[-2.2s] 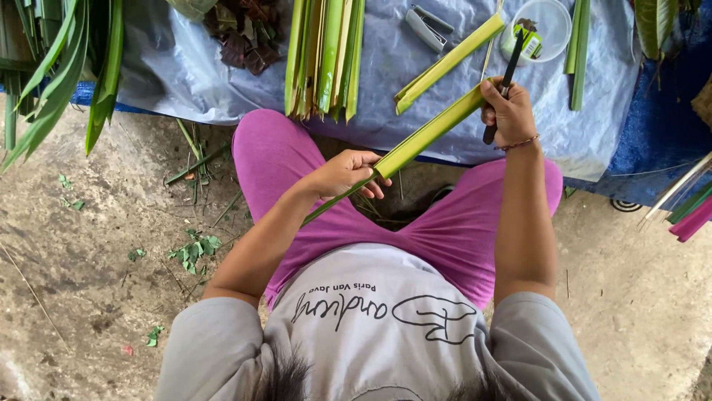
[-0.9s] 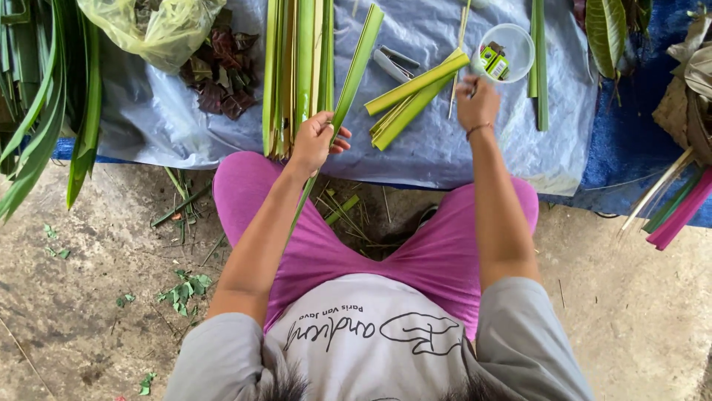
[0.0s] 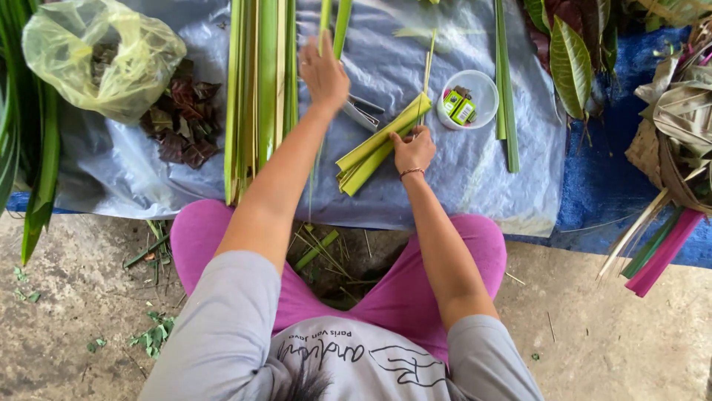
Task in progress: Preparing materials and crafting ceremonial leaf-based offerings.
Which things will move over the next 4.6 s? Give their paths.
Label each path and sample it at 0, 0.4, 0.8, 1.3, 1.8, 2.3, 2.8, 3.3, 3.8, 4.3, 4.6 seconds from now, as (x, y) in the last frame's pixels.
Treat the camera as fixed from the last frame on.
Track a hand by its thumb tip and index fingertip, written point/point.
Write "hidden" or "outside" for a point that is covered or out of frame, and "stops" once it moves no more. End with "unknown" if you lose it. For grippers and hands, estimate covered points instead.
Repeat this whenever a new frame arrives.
black knife: (412, 134) (425, 122) (432, 126) (423, 157) (436, 156) (444, 135) (366, 158) (367, 158) (368, 155) (386, 155) (404, 151)
long tapering green palm leaf: (328, 56) (323, 107) stops
short yellow-green palm leaf piece: (383, 136) (405, 110) (389, 137) (374, 145) (364, 152) (361, 149) (361, 151) (361, 151) (360, 155) (375, 167) (362, 171)
left hand: (335, 60)/(324, 29) (374, 133)/(373, 124) (362, 144)/(380, 139) (355, 149)/(355, 145) (355, 150)/(360, 142) (354, 146)/(359, 141) (352, 147)/(359, 145) (350, 147)/(355, 147) (356, 150)/(357, 149) (370, 163)/(370, 162) (358, 164)/(358, 165)
right hand: (392, 133)/(413, 132) (399, 121)/(407, 124) (411, 120)/(418, 125) (409, 141)/(411, 145) (419, 141)/(422, 144) (438, 134)/(436, 128) (378, 170)/(370, 150) (382, 171)/(371, 151) (380, 172)/(373, 151) (401, 157)/(397, 130) (439, 148)/(441, 136)

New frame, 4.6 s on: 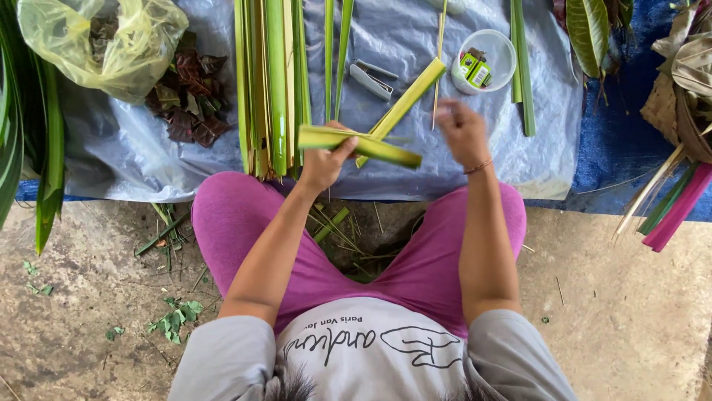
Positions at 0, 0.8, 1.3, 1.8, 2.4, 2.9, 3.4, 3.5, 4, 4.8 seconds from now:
black knife: (402, 121) (442, 111) (452, 105) (389, 161) (419, 114) (416, 115) (421, 116) (420, 118) (423, 114) (444, 109)
short yellow-green palm leaf piece: (359, 145) (343, 173) (368, 143) (346, 128) (380, 142) (376, 152) (379, 143) (378, 143) (380, 140) (397, 141)
thin leaf midrib sliver: hidden (427, 102) (451, 69) (428, 83) stops
left hand: (355, 136)/(355, 137) (355, 144)/(355, 150) (371, 131)/(371, 135) (351, 122)/(352, 124) (370, 163)/(375, 164) (366, 179)/(374, 178) (377, 159)/(384, 143) (375, 156)/(383, 144) (376, 150)/(382, 140) (374, 149)/(392, 157)
right hand: (438, 115)/(439, 103) (429, 107)/(431, 106) (437, 93)/(446, 97) (372, 194)/(363, 169) (394, 123)/(397, 120) (388, 129)/(387, 117) (395, 119)/(395, 116) (396, 120)/(394, 114) (398, 116)/(397, 111) (423, 109)/(419, 106)

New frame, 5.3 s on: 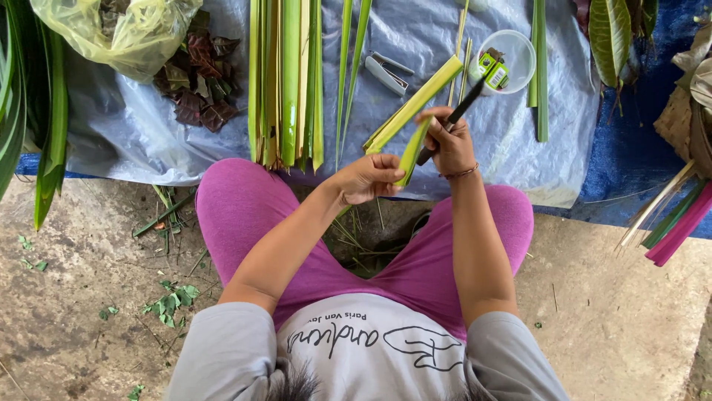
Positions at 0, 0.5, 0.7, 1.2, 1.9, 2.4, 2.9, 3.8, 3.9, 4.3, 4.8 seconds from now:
black knife: (453, 119) (387, 136) (385, 136) (383, 135) (389, 137) (418, 140) (446, 143) (449, 145) (448, 144) (448, 149) (431, 148)
short yellow-green palm leaf piece: (414, 151) (360, 102) (357, 102) (355, 103) (367, 104) (378, 150) (402, 150) (393, 142) stops
left hand: (400, 172)/(398, 172) (373, 130)/(374, 127) (370, 127)/(372, 125) (369, 127)/(371, 125) (372, 133)/(373, 132) (369, 178)/(370, 176) (386, 176)/(390, 166) (376, 150)/(381, 140) (376, 150)/(384, 142) (369, 144)/(385, 146) (384, 158)/(400, 156)
right hand: (433, 119)/(428, 113) (394, 140)/(386, 124) (387, 142)/(383, 124) (385, 142)/(380, 124) (392, 149)/(388, 129) (483, 124)/(486, 100) (424, 135)/(422, 132) (426, 133)/(427, 122) (426, 134)/(427, 123) (422, 137)/(428, 125) (402, 143)/(401, 145)

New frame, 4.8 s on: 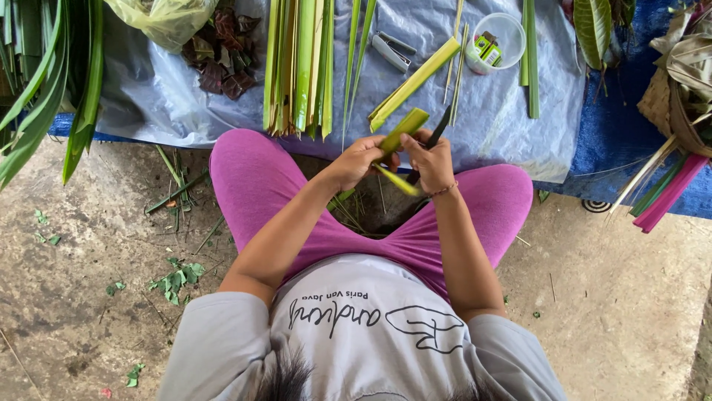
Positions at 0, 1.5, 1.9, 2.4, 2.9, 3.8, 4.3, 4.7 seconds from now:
black knife: (432, 141) (433, 149) (444, 140) (459, 135) (454, 132) (417, 143) (397, 149) (396, 149)
short yellow-green palm leaf piece: (398, 138) (400, 151) (409, 138) (410, 143) (411, 143) (395, 117) (383, 106) (379, 107)
left hand: (386, 151)/(401, 149) (382, 166)/(403, 162) (394, 159)/(400, 147) (391, 158)/(403, 156) (395, 156)/(389, 155) (395, 144)/(396, 147) (391, 135)/(394, 134) (388, 135)/(391, 135)
right hand: (404, 137)/(403, 139) (405, 147)/(418, 113) (419, 131)/(431, 106) (435, 123)/(433, 113) (431, 124)/(427, 109) (436, 135)/(422, 119) (398, 155)/(400, 135) (398, 154)/(398, 136)

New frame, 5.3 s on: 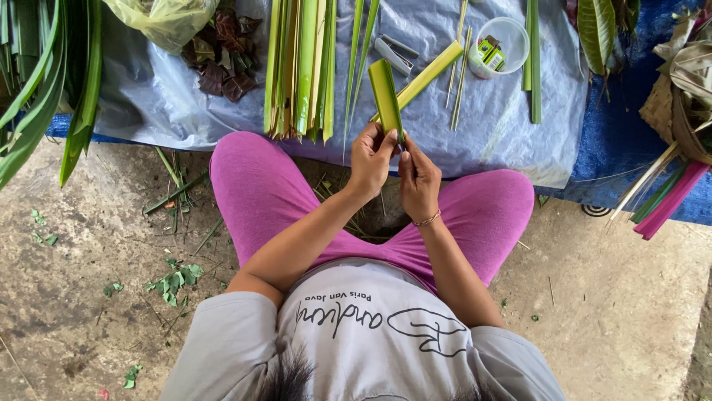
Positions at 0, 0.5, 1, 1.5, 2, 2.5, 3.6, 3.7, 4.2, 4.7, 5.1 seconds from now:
black knife: (402, 145) (404, 147) (434, 146) (460, 145) (488, 129) (446, 152) (397, 160) (399, 160) (436, 125) (445, 149) (450, 149)
short yellow-green palm leaf piece: (386, 101) (397, 108) (408, 143) (405, 137) (403, 153) (413, 162) (400, 130) (400, 132) (412, 149) (412, 151) (408, 141)
left hand: (395, 131)/(397, 131) (397, 136)/(400, 136) (394, 169)/(399, 167) (392, 165)/(398, 162) (389, 180)/(393, 179) (395, 185)/(408, 180) (391, 139)/(396, 148) (392, 140)/(399, 152) (404, 155)/(404, 172) (408, 167)/(401, 165) (392, 146)/(399, 142)
right hand: (405, 151)/(406, 133) (407, 157)/(409, 136) (468, 115)/(478, 90) (455, 147)/(453, 138) (475, 114)/(471, 121) (431, 148)/(420, 136) (402, 170)/(406, 147) (403, 167)/(407, 145) (436, 127)/(439, 104) (432, 133)/(422, 139) (441, 130)/(434, 139)

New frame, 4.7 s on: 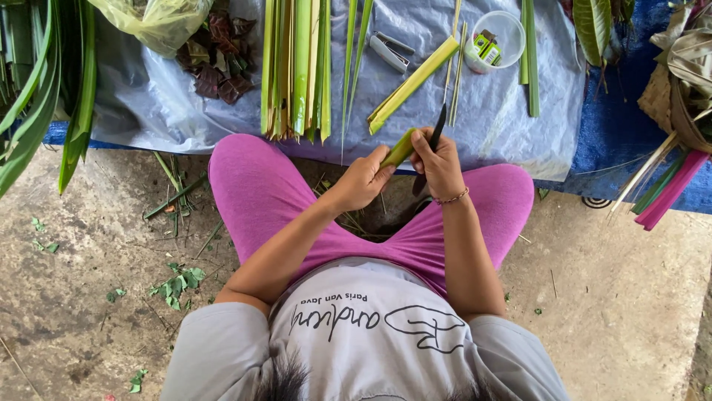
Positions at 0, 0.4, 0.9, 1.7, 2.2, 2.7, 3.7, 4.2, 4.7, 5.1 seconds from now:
black knife: (431, 148) (436, 148) (425, 169) (439, 180) (441, 174) (451, 158) (461, 43) (466, 54) (445, 123) (444, 126)
short yellow-green palm leaf piece: (398, 151) (394, 142) (392, 139) (393, 138) (395, 139) (403, 141) (442, 25) (424, 14) stops
short yellow-green palm leaf piece: (413, 85) (413, 85) (413, 85) (413, 85) (413, 85) (413, 85) (413, 85) (429, 56) (448, 87) (453, 102)
left hand: (395, 167)/(389, 166) (379, 148)/(386, 144) (376, 143)/(377, 141) (382, 145)/(384, 141) (384, 147)/(385, 144) (380, 155)/(384, 150) (380, 139)/(384, 118) (402, 126)/(396, 104) (396, 134)/(401, 131) (398, 146)/(400, 142)
right hand: (417, 133)/(408, 139) (426, 129)/(420, 139) (406, 160)/(406, 136) (400, 161)/(397, 144) (404, 143)/(411, 139) (456, 128)/(434, 137) (446, 26)/(445, 28) (446, 46)/(452, 53) (432, 102)/(430, 109) (426, 108)/(423, 112)

